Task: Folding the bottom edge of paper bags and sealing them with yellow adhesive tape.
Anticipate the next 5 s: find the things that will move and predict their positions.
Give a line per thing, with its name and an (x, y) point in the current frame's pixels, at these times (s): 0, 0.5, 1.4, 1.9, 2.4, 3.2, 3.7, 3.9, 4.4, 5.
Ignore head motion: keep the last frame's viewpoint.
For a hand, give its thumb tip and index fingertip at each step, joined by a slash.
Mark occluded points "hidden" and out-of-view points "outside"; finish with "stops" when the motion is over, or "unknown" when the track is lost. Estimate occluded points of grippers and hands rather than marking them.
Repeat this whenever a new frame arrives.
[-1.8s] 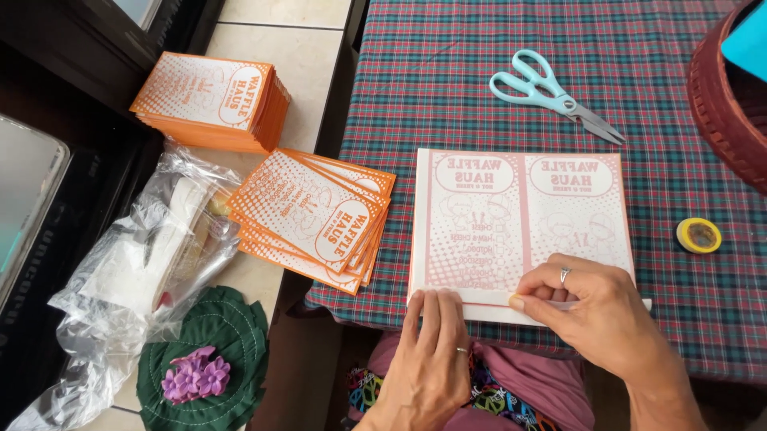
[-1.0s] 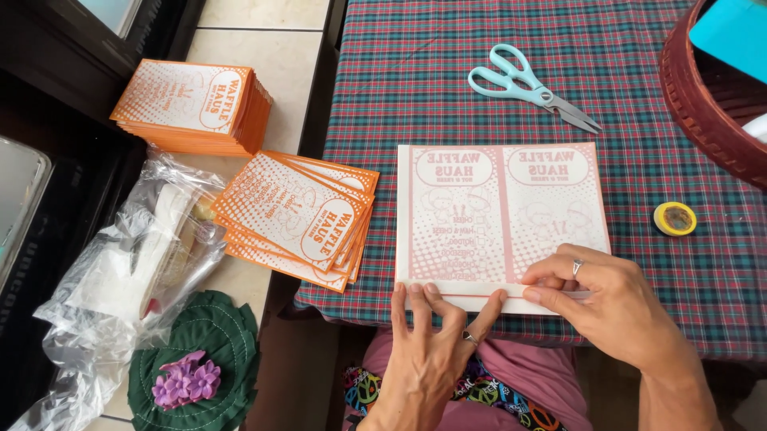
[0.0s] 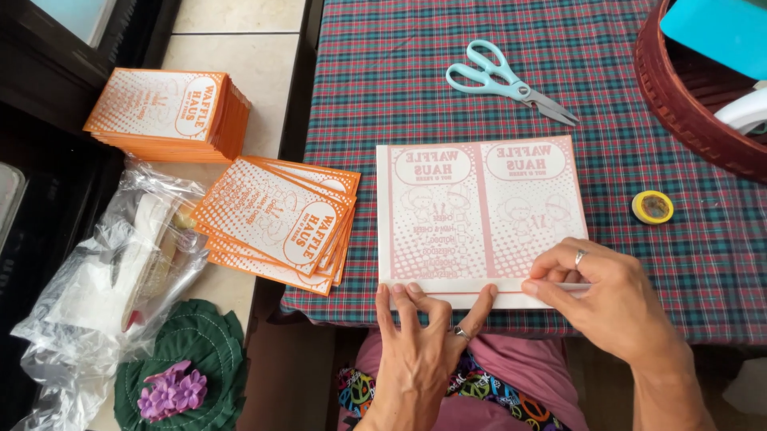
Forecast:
small yellow tape roll: (653, 207) (653, 207) (653, 207) (653, 207) (653, 207) (653, 207) (513, 296) (570, 293) (607, 290) (520, 300)
right hand: (528, 290)/(537, 285) (548, 290)/(557, 291) (565, 288)/(584, 263) (575, 286)/(595, 259) (588, 284)/(613, 255) (637, 229)/(651, 221) (510, 312)/(513, 288) (552, 314)/(558, 289) (581, 304)/(591, 283) (509, 310)/(514, 290)

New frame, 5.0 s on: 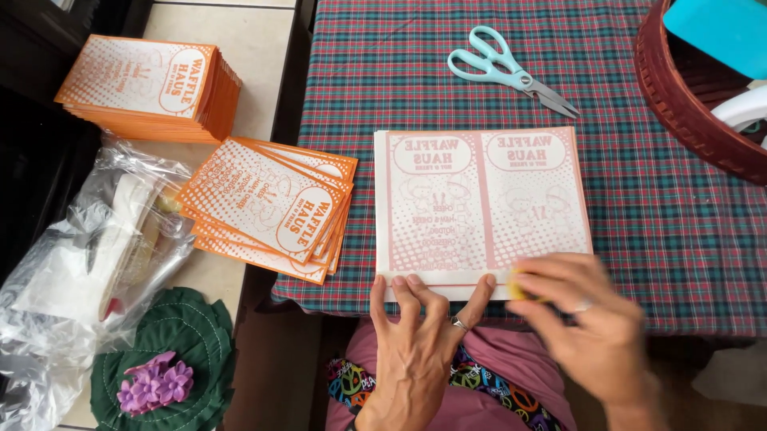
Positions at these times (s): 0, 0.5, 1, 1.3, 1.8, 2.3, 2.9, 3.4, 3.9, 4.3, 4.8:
orange and white Waffle Haus paper bag sheet: (484, 206) (482, 209) (482, 211) (482, 212) (496, 210) (496, 200) (495, 204) (494, 194) (495, 200) stops
small yellow tape roll: (525, 287) (482, 287) (474, 288) (433, 286) (460, 275) (344, 260) (383, 266) (362, 240) stops
left hand: (430, 314)/(488, 281) (433, 324)/(452, 285) (439, 315)/(441, 282) (434, 316)/(446, 283) (488, 307)/(470, 277) (368, 277)/(355, 261) (393, 288)/(396, 271) (368, 259)/(371, 240) (404, 286)/(406, 274) (404, 277)/(392, 293) (405, 262)/(400, 267)
right hand: (512, 298)/(518, 278) (470, 307)/(475, 272) (462, 309)/(470, 263) (432, 291)/(432, 256) (494, 300)/(492, 282) (489, 301)/(493, 280) (486, 298)/(492, 276) (487, 298)/(491, 276) (487, 300)/(491, 275) (487, 301)/(491, 275) (488, 285)/(493, 272)

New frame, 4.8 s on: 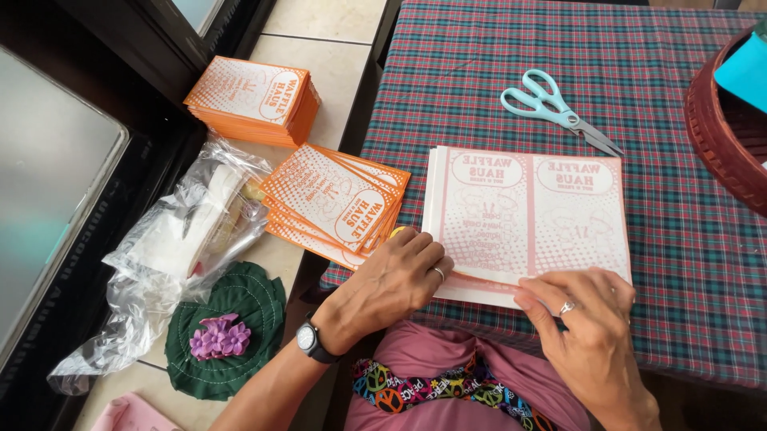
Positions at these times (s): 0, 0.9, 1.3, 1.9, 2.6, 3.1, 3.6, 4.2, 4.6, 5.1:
orange and white Waffle Haus paper bag sheet: (531, 221) (495, 222) (493, 201) (509, 204) stops
left hand: (443, 263)/(438, 267) (460, 289)/(474, 273) (499, 279)/(506, 262) (532, 299)/(517, 293) (565, 281)/(548, 278) (564, 281)/(545, 278) (562, 279)/(544, 276) (563, 277)/(543, 276) (563, 279)/(544, 277) (480, 275)/(462, 269)
right hand: (516, 295)/(522, 284) (556, 271)/(545, 269) (564, 295)/(573, 278) (578, 294)/(580, 289) (592, 293)/(595, 283) (590, 290)/(593, 285) (587, 288)/(594, 286) (612, 294)/(606, 288) (604, 313)/(588, 303) (531, 331)/(537, 292)

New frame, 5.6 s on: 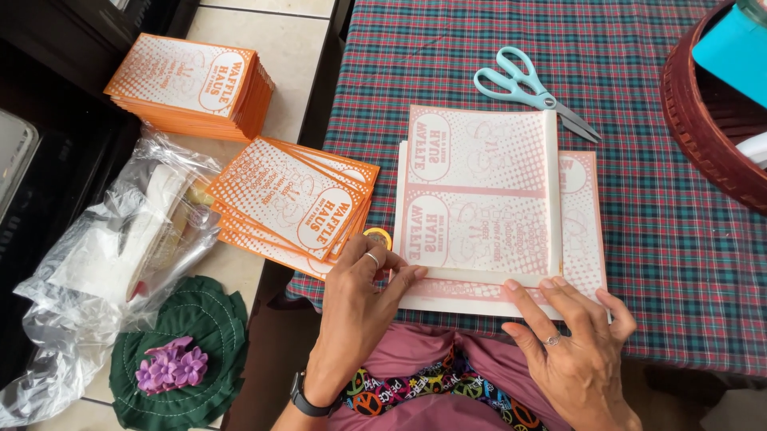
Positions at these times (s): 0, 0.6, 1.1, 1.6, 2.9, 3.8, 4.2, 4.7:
left hand: (419, 268)/(399, 276) (419, 267)/(401, 279) (426, 280)/(436, 273) (442, 318)/(463, 282) (368, 245)/(377, 218) (462, 305)/(470, 273) (504, 308)/(512, 279) (468, 297)/(474, 264)
right hand: (504, 322)/(511, 286) (506, 316)/(510, 287) (508, 319)/(511, 290) (507, 318)/(508, 291) (506, 318)/(508, 292) (514, 318)/(510, 295) (521, 319)/(562, 289) (528, 319)/(562, 286)

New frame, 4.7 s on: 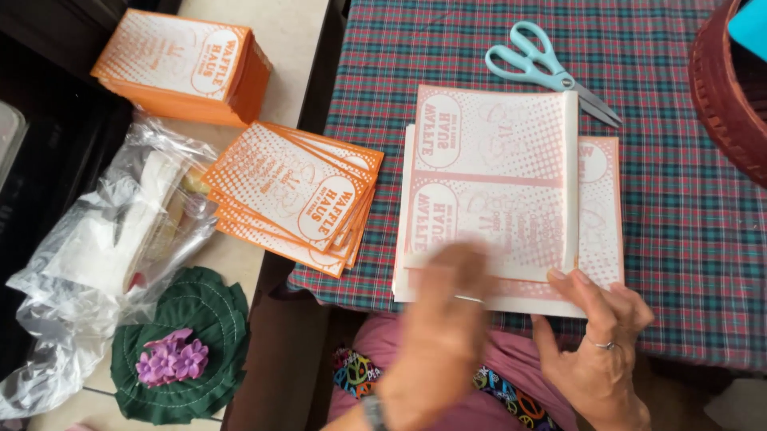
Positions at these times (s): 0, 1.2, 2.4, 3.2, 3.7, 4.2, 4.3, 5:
orange and white Waffle Haus paper bag sheet: (494, 183) (495, 180) (499, 186) (502, 252) (480, 295) (507, 346) (500, 355) (508, 388)
small yellow tape roll: hidden (476, 284) (594, 294) (598, 306) (669, 241) stops
left hand: (478, 290)/(485, 256) (476, 297)/(469, 262) (521, 322)/(498, 280) (563, 385)/(575, 358) (563, 406)/(567, 415) unknown
right hand: (540, 311)/(579, 279) (542, 340)/(583, 277) (566, 295)/(577, 284) (569, 308)/(583, 290) (653, 238)/(670, 227) (601, 333)/(605, 309) (588, 348)/(593, 320) (555, 385)/(552, 350)

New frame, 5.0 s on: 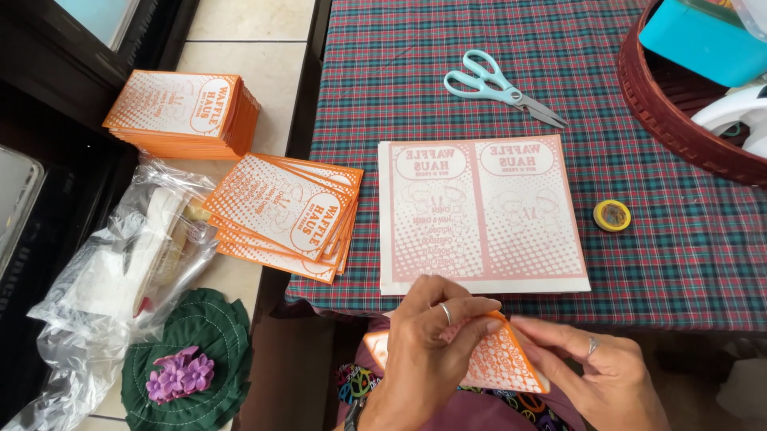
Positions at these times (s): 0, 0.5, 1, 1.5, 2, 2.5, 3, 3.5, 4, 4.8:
orange and white Waffle Haus paper bag sheet: (485, 357) (478, 358) (481, 360) (481, 360) (484, 372) (498, 165) (471, 203) stops
left hand: (496, 318)/(497, 302) (474, 312)/(471, 308) (481, 326)/(477, 313) (477, 322)/(472, 316) (479, 332)/(475, 332) (452, 277)/(482, 249) (440, 278)/(447, 272) (441, 278)/(447, 274) (444, 263)/(449, 268) (439, 257)/(462, 254)
right hand: (530, 354)/(524, 322) (541, 387)/(538, 374) (558, 379)/(554, 372) (554, 377)/(547, 365) (543, 364)/(558, 333) (569, 245)/(565, 250) (524, 265)/(504, 266) (518, 267)/(502, 265) (516, 268)/(501, 263) (598, 220)/(611, 204)

